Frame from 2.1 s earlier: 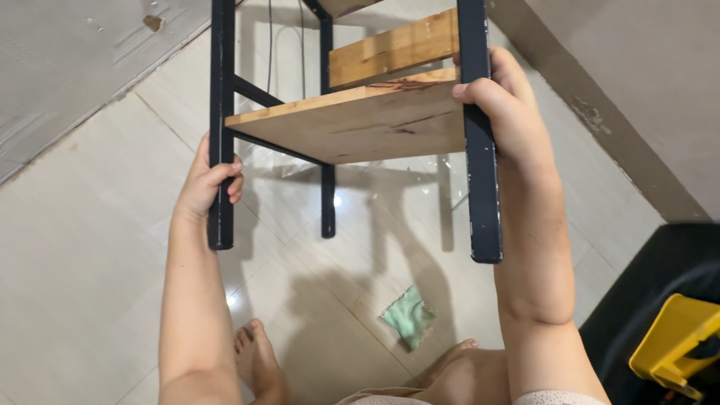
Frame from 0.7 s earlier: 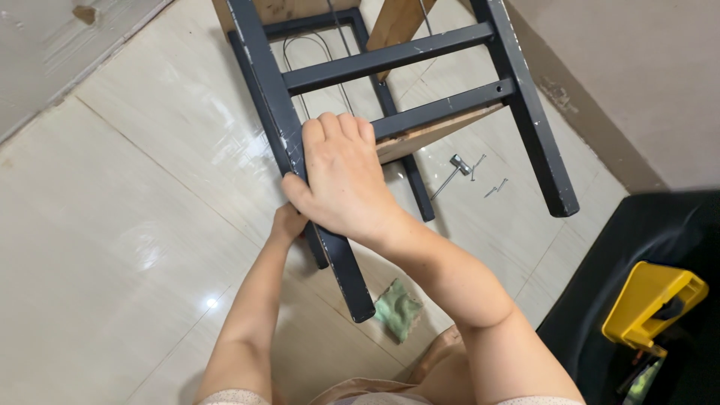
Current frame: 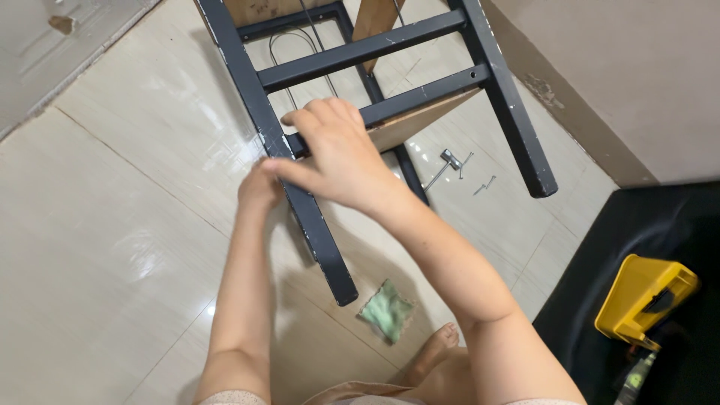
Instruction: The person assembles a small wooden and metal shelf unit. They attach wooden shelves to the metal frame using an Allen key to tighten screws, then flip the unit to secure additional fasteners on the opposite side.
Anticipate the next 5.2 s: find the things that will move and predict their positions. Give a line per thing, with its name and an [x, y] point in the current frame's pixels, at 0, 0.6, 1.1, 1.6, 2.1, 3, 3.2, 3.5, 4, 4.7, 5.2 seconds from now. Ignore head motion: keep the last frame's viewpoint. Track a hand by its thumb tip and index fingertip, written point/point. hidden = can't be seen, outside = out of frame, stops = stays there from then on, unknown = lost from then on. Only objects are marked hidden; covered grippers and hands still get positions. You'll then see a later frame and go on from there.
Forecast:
black metal and wood shelf unit: [366, 88] [363, 87] [361, 86] [355, 88] [337, 90] [288, 100] stops
silver T-shaped socket wrench key: [443, 166] [443, 166] [443, 166] [443, 166] [443, 166] [443, 166] [443, 166] [443, 166] [443, 166] [438, 154] [480, 128]
silver screw: [467, 159] [467, 159] [467, 159] [467, 159] [467, 159] [467, 159] [467, 159] [467, 155] [446, 168] [432, 164] [366, 169]
left hand: [286, 176]/[279, 159] [301, 164]/[297, 137] [292, 153]/[289, 137] [289, 148]/[280, 138] [289, 159]/[246, 157] [438, 183]/[442, 174] [434, 184]/[438, 174] [437, 188]/[440, 185] [415, 168]/[425, 166] [410, 163]/[409, 162] [349, 169]/[346, 174]
right hand: [274, 166]/[291, 121] [481, 125]/[509, 71] [493, 119]/[510, 62] [490, 122]/[507, 65] [520, 112]/[524, 81] [477, 171]/[473, 164] [461, 170]/[452, 154] [453, 168]/[446, 161] [439, 166]/[439, 166] [441, 158]/[441, 150] [480, 133]/[480, 129]

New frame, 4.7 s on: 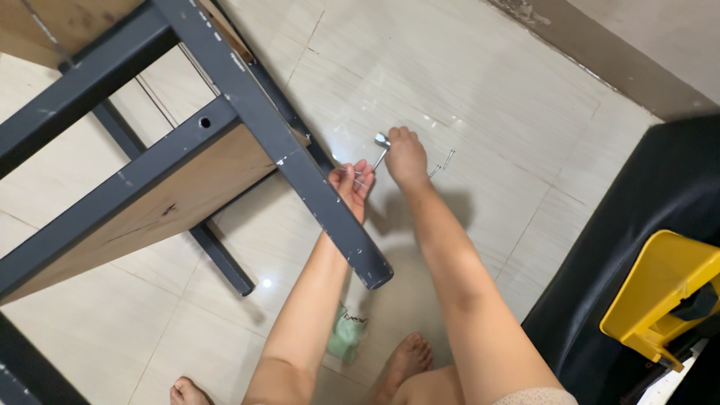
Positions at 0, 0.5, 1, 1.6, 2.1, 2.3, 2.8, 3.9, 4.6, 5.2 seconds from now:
black metal and wood shelf unit: [141, 141] [141, 141] [141, 141] [141, 141] [141, 141] [141, 141] [141, 141] [149, 138] [72, 171] outside
silver T-shaped socket wrench key: [382, 151] [421, 111] [392, 48] outside outside outside outside outside outside outside
silver screw: [358, 179] [264, 211] [136, 254] outside hidden hidden hidden hidden hidden hidden
left hand: [349, 169]/[350, 166] [268, 199]/[267, 204] [12, 298]/[10, 308] outside outside outside outside [71, 275]/[51, 274] [80, 269]/[60, 267] outside
right hand: [394, 149]/[393, 139] [431, 112]/[431, 105] [422, 29]/[447, 24] [16, 281]/outside [20, 305]/outside [37, 294]/outside [44, 298]/outside [30, 291]/outside [27, 293]/outside [38, 288]/outside

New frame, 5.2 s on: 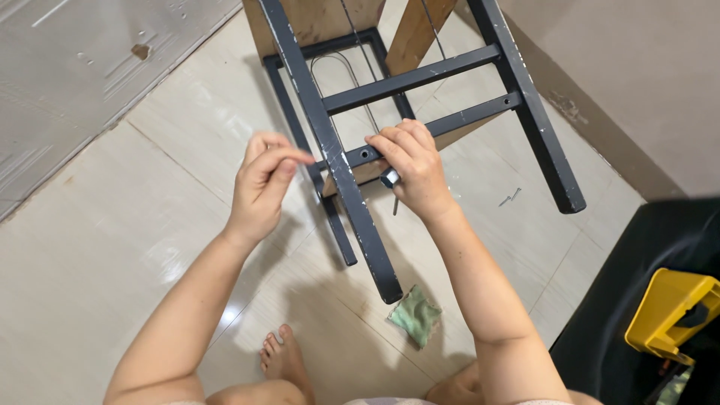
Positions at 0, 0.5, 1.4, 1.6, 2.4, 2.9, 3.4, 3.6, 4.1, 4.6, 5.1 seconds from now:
black metal and wood shelf unit: [407, 104] [407, 104] [407, 104] [407, 104] [407, 104] [407, 104] [407, 104] [407, 104] [403, 93] stops
silver T-shaped socket wrench key: [391, 181] [384, 181] [386, 182] [385, 183] [389, 185] [386, 178] [385, 177] [383, 177] [385, 166] stops
silver screw: [326, 161] [333, 145] [328, 145] hidden hidden hidden [284, 155] hidden hidden hidden hidden
left hand: [292, 164]/[304, 163] [366, 137]/[360, 130] [355, 138]/[350, 134] [362, 148]/[360, 143] [352, 152]/[347, 153] [320, 171]/[321, 167] [328, 167]/[306, 135] [319, 162]/[337, 135] [320, 152]/[329, 134] [318, 140]/[329, 129] [316, 144]/[332, 131]
right hand: [376, 160]/[370, 138] [372, 160]/[368, 136] [369, 161]/[366, 137] [369, 162]/[368, 138] [364, 156]/[359, 143] [361, 148]/[359, 141] [363, 142]/[357, 137] [360, 142]/[354, 138] [361, 141]/[353, 130] [358, 138]/[354, 129] [365, 140]/[354, 129]

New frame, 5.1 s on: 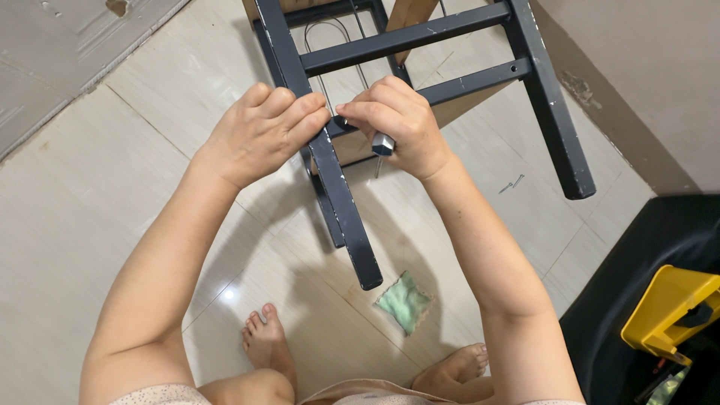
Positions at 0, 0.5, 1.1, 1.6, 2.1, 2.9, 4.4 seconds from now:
black metal and wood shelf unit: [403, 65] [399, 73] [396, 82] [395, 85] [395, 87] [387, 97] [382, 99]
silver T-shaped socket wrench key: [382, 147] [375, 152] [372, 144] [402, 143] [366, 159] [411, 89] [387, 104]
silver screw: hidden hidden hidden [356, 132] [350, 136] [338, 144] [332, 146]
left hand: [305, 126]/[322, 112] [310, 134]/[326, 117] [316, 132]/[327, 124] [316, 136]/[331, 128] [316, 136]/[332, 127] [321, 144]/[333, 130] [320, 140]/[333, 132]
right hand: [358, 122]/[345, 110] [352, 127]/[353, 114] [339, 138]/[366, 127] [370, 141]/[356, 121] [354, 136]/[366, 136] [416, 68]/[423, 36] [413, 90]/[382, 66]

